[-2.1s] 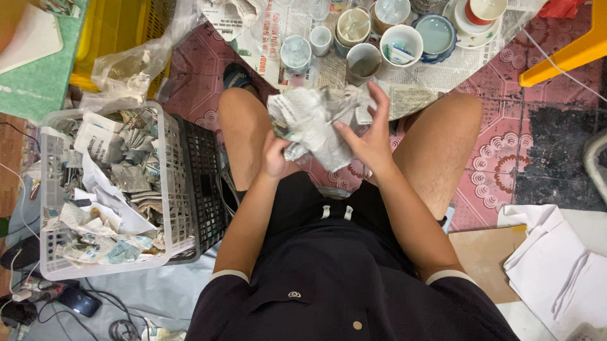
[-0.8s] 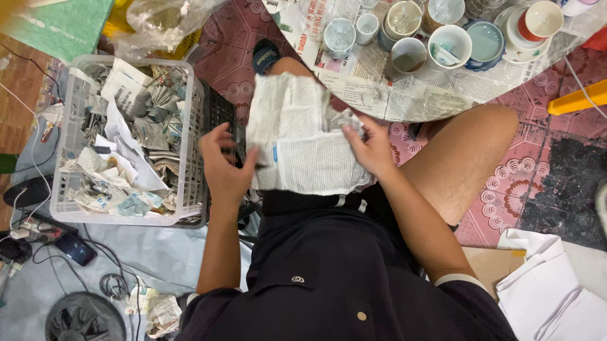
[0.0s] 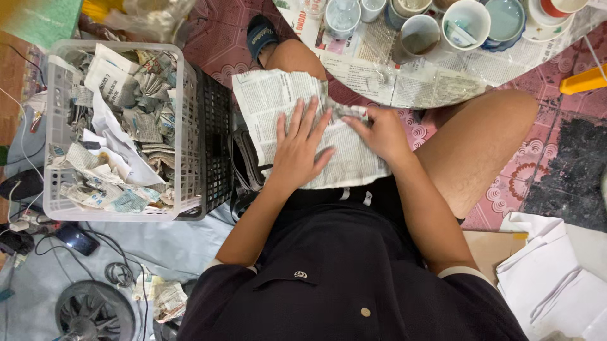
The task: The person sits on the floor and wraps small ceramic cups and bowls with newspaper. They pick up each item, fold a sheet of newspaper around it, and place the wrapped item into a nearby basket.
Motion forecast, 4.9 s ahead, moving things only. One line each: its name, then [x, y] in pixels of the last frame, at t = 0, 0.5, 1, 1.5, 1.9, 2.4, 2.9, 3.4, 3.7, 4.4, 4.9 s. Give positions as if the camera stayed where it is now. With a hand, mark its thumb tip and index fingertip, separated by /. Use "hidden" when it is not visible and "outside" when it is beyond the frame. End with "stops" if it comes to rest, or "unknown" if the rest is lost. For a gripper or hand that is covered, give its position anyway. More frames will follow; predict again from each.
crumpled newspaper sheet with green picture: [308, 133] [319, 98] [339, 90] [349, 109] [352, 105] [359, 109] [349, 110] [306, 140] [288, 142] [287, 139] [287, 136]
small pale blue-green cup: [503, 18] [503, 18] [503, 18] [503, 18] [504, 16] [502, 19] [542, 11] [413, 104] [319, 160] [313, 136] [294, 136]
left hand: [334, 150]/[329, 112] [350, 113]/[344, 67] [383, 97]/[410, 69] [388, 108]/[399, 98] [390, 109]/[402, 100] [396, 107]/[398, 100] [389, 104]/[386, 95] [339, 131]/[338, 114] [319, 122]/[324, 90] [249, 135]/[232, 126] [243, 135]/[241, 132]
right hand: [345, 123]/[351, 113] [366, 108]/[380, 95] [399, 104]/[404, 93] [520, 31]/outside [490, 57]/outside [484, 52]/outside [510, 36]/outside [402, 142]/[410, 71] [323, 188]/[302, 140] [309, 162]/[306, 114] [290, 162]/[295, 114]

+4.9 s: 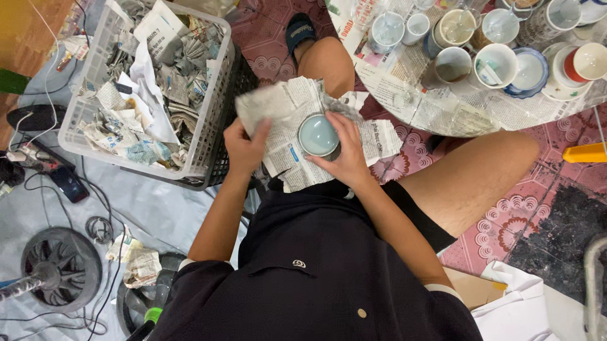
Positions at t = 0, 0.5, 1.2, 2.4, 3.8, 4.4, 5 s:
crumpled newspaper sheet with green picture: [311, 134] [328, 139] [332, 137] [311, 143] [315, 156] [309, 158] [311, 143]
left hand: [269, 123]/[267, 121] [302, 166]/[324, 142] [326, 172]/[323, 138] [323, 140]/[311, 93] [312, 143]/[315, 137] [287, 167]/[289, 147] [310, 146]/[302, 142]
right hand: [308, 160]/[326, 115] [317, 159]/[332, 120] [372, 133]/[373, 128] [311, 186]/[315, 153] [319, 174]/[316, 132] [321, 172]/[307, 138] [310, 158]/[306, 140]

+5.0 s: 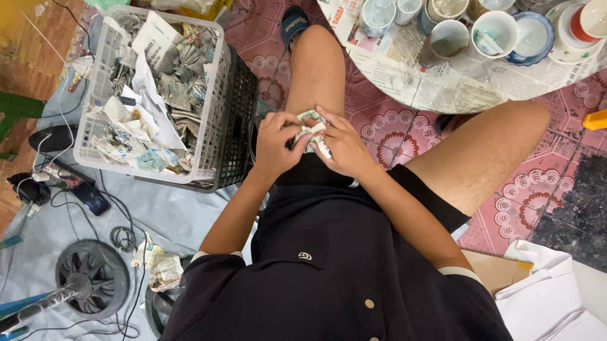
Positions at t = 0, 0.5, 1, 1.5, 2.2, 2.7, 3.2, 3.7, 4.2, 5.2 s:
crumpled newspaper sheet with green picture: [311, 133] [313, 131] [303, 130] [303, 119] [313, 120] [380, 76] outside outside outside outside
left hand: [310, 136]/[302, 132] [307, 132]/[304, 124] [296, 130]/[298, 111] [384, 258]/[400, 258] [333, 203]/[355, 200] [363, 85]/[382, 66] outside outside outside [217, 96]/[214, 82]
right hand: [312, 148]/[306, 131] [327, 148]/[321, 131] [309, 155]/[304, 133] [316, 145]/[300, 124] [325, 132]/[311, 121] [393, 93]/[388, 79] [395, 36]/outside [374, 82]/[379, 54] [352, 86]/[350, 62] [252, 127]/[242, 115]

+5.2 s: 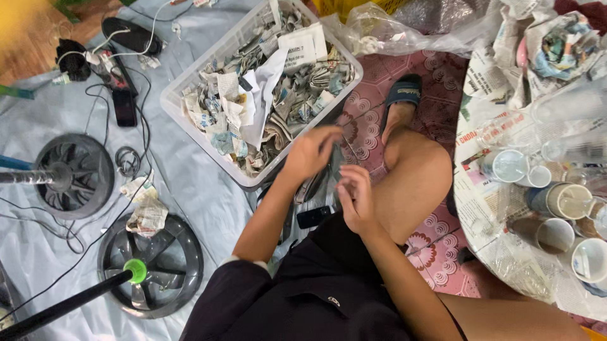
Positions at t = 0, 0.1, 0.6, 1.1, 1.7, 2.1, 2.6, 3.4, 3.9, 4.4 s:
newspaper sheet with bold headline: [324, 99] [324, 99] [321, 94] [312, 88] [354, 138] [417, 216] [471, 266] [452, 261] [462, 257] [474, 256]
left hand: [331, 139]/[338, 127] [322, 113]/[326, 103] [326, 99]/[316, 97] [307, 84]/[301, 85] [341, 127]/[346, 129] [411, 209]/[421, 194] [458, 246]/[456, 240] [470, 245]/[469, 248] [470, 268]/[493, 240] [459, 232]/[465, 231]
right hand: [341, 187]/[341, 174] [345, 186]/[347, 173] [346, 181]/[345, 170] [343, 184]/[341, 171] [351, 189]/[365, 166] [420, 224]/[428, 214] [481, 288]/[482, 288] [435, 266]/[446, 267] [445, 261]/[445, 256] [491, 282]/[500, 282]

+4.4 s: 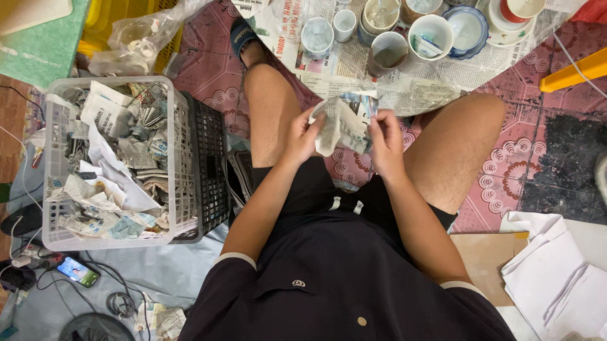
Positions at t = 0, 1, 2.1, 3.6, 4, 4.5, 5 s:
newspaper sheet with bold headline: [344, 121] [340, 112] [329, 147] [334, 130] [339, 128] [323, 146] [297, 111]
left hand: [324, 116]/[331, 111] [306, 108]/[309, 110] [321, 166]/[316, 160] [300, 156]/[298, 153] [297, 155]/[296, 154] [294, 146]/[289, 131] [258, 133]/[262, 138]
right hand: [372, 125]/[376, 119] [369, 119]/[411, 97] [326, 182]/[322, 149] [369, 122]/[395, 114] [370, 119]/[392, 104] [353, 134]/[376, 117] [369, 117]/[377, 109]

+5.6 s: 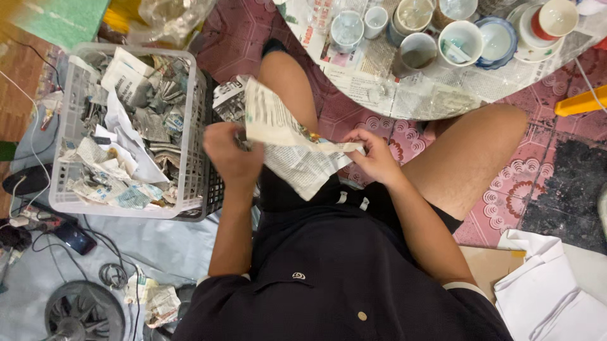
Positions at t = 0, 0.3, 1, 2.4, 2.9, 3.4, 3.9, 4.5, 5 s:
newspaper sheet with bold headline: [289, 140] [289, 151] [340, 137] [427, 140] [430, 144] [410, 126] [313, 141] [291, 135] [300, 148]
small blue and white bowl: [494, 42] [494, 42] [494, 42] [530, 37] [529, 34] [544, 28] [323, 109] [287, 142] [287, 152]
left hand: [262, 130]/[242, 123] [302, 149]/[292, 130] [340, 145]/[346, 112] [403, 113]/[400, 109] [406, 118]/[402, 114] [388, 107]/[384, 103] [286, 138]/[285, 134] [243, 125]/[245, 128] [282, 167]/[281, 154]
right hand: [348, 151]/[344, 142] [345, 167]/[341, 163] [383, 139]/[377, 120] [497, 76]/[504, 61] [500, 65]/[503, 62] [528, 50]/[538, 46] [326, 141]/[335, 128] [298, 165]/[298, 157] [298, 175]/[303, 158]

